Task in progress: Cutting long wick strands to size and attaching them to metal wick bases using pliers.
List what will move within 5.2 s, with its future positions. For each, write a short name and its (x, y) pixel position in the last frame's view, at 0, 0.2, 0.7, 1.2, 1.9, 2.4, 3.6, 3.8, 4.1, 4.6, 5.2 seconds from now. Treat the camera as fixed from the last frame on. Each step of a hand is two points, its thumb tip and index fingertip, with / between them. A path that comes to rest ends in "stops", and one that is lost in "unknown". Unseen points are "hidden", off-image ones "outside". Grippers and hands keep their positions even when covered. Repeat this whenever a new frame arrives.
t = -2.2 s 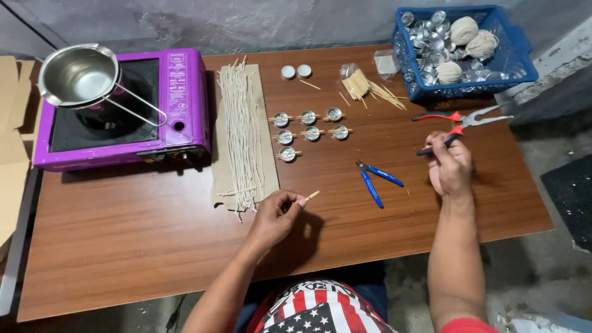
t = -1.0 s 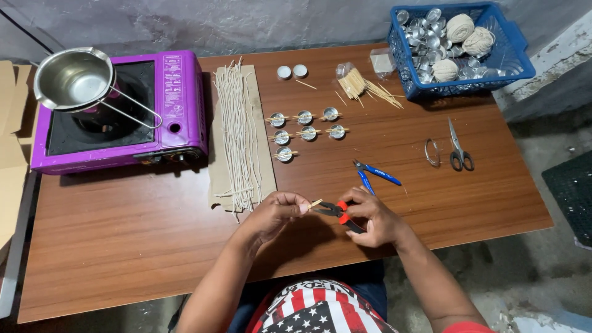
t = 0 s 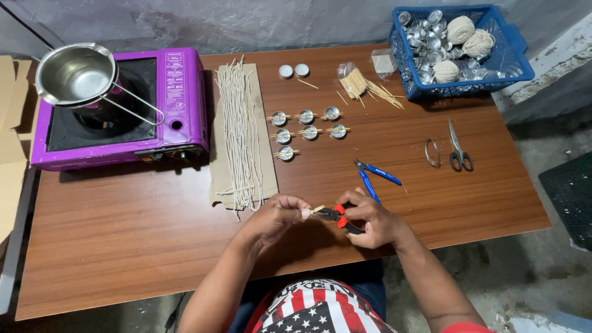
wooden toothpick wick holder: (316, 210) (316, 211) (316, 213) (315, 214) (315, 216) (314, 219) (313, 202) (314, 203) (315, 204) (312, 202) (309, 200)
left hand: (311, 214)/(311, 215) (311, 215)/(311, 215) (310, 216)/(310, 216) (310, 217)/(310, 216) (310, 220)/(309, 219) (308, 223)/(308, 223) (305, 206)/(310, 203) (306, 207)/(310, 206) (307, 207)/(310, 206) (304, 206)/(308, 204) (301, 205)/(305, 203)
right hand: (344, 235)/(349, 229) (345, 230)/(352, 228) (342, 232)/(351, 228) (339, 238)/(350, 229) (337, 242)/(350, 231) (336, 238)/(350, 230) (331, 241)/(345, 234) (334, 237)/(348, 233) (332, 240)/(348, 235) (329, 242)/(345, 236) (327, 243)/(343, 235)

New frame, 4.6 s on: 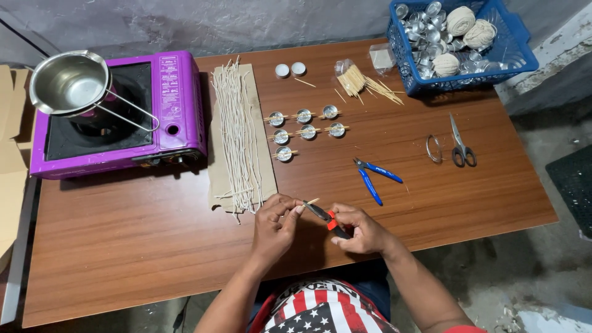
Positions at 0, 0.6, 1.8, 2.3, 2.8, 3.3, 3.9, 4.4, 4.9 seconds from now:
wooden toothpick wick holder: (310, 203) (307, 201) (316, 223) (316, 225) (317, 226) (318, 228) (316, 227) (318, 230) (309, 210)
left hand: (302, 206)/(306, 204) (299, 206)/(303, 204) (308, 228)/(310, 225) (308, 228)/(311, 226) (310, 229)/(312, 225) (311, 231)/(313, 227) (310, 230)/(311, 228) (311, 234)/(313, 231) (305, 215)/(307, 211)
right hand: (329, 242)/(345, 235) (327, 243)/(343, 234) (338, 232)/(342, 230) (337, 230)/(342, 232) (336, 229)/(341, 230) (333, 232)/(342, 232) (330, 235)/(342, 232) (333, 232)/(345, 232) (330, 244)/(341, 237)

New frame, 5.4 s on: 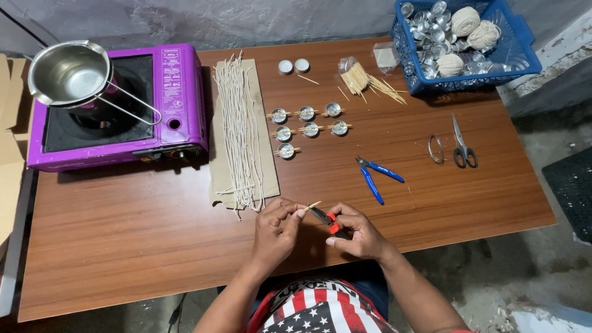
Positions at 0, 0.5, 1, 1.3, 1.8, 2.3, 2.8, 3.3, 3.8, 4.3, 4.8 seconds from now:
wooden toothpick wick holder: (312, 206) (313, 209) (314, 209) (315, 208) (314, 207) (312, 208) (317, 217) (318, 226) (311, 210) (309, 206) (305, 204)
left hand: (304, 210)/(308, 208) (305, 212)/(309, 210) (305, 212)/(309, 211) (306, 211)/(310, 210) (304, 211)/(309, 210) (303, 211)/(307, 210) (311, 222)/(313, 222) (309, 231)/(312, 229) (305, 218)/(307, 214) (302, 217)/(304, 214) (301, 213)/(303, 211)

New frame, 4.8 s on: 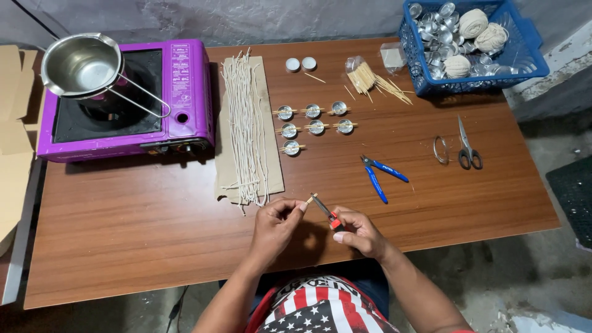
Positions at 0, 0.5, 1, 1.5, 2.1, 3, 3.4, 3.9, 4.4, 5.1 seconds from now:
red and black long-nose pliers: (334, 220) (333, 220) (334, 219) (334, 221) (331, 222) (408, 137) stops
wooden toothpick wick holder: (310, 200) (310, 198) (310, 197) (310, 198) (309, 199) (287, 179) (302, 184) (313, 184) stops
short cut wick piece: (288, 203) (288, 203) (288, 203) (288, 203) (288, 203) (288, 203) (288, 203) (288, 203) (290, 202) (296, 187)
left hand: (306, 208)/(307, 207) (306, 208)/(308, 203) (305, 206)/(308, 202) (305, 206)/(307, 203) (303, 206)/(304, 205) (275, 187)/(279, 181) (289, 192)/(291, 175) (277, 197)/(284, 193) (291, 209)/(286, 209) (297, 189)/(287, 181)
right hand: (333, 237)/(347, 235) (330, 237)/(344, 236) (330, 233)/(343, 234) (333, 235)/(344, 235) (330, 236)/(343, 236) (403, 149)/(414, 143) (318, 180)/(317, 175) (321, 184)/(318, 182) stops

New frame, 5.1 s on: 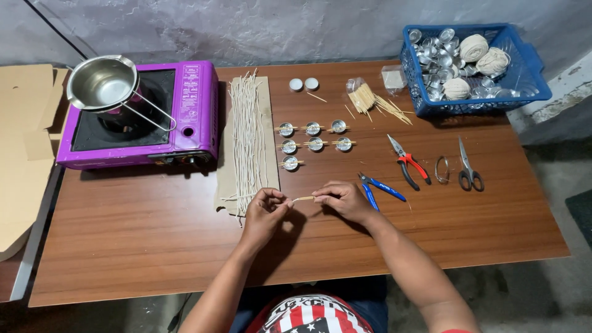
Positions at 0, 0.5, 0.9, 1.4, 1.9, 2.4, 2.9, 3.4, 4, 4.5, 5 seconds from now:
short cut wick piece: (290, 202) (294, 197) (296, 198) (295, 198) (300, 203) (299, 200) (301, 203) stops
left hand: (290, 204)/(281, 195) (293, 200)/(284, 194) (295, 199)/(283, 194) (294, 200)/(282, 196) (301, 208)/(282, 202) (293, 203)/(291, 198) (298, 206)/(296, 204) stops

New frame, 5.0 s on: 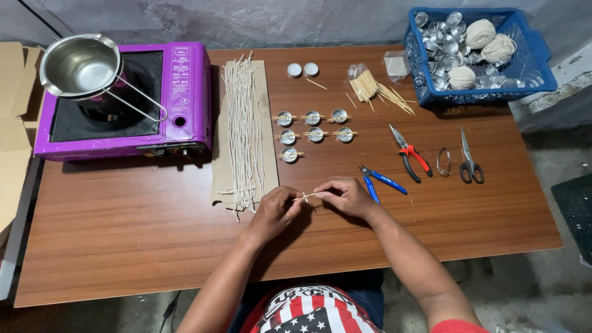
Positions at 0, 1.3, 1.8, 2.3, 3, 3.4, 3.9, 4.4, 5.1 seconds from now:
left hand: (302, 201)/(300, 198) (295, 196)/(296, 192) (294, 196)/(295, 193) (298, 199)/(300, 196) (302, 204)/(304, 202) (303, 204)/(304, 201) (302, 205)/(305, 202) (299, 204)/(302, 200) (290, 194)/(292, 188)
right hand: (317, 196)/(316, 193) (317, 191)/(316, 189) (315, 192)/(314, 189) (314, 196)/(311, 192) (314, 197)/(309, 195) (313, 198)/(310, 197) (313, 198)/(310, 198) (316, 206)/(310, 195) (355, 168)/(360, 170)

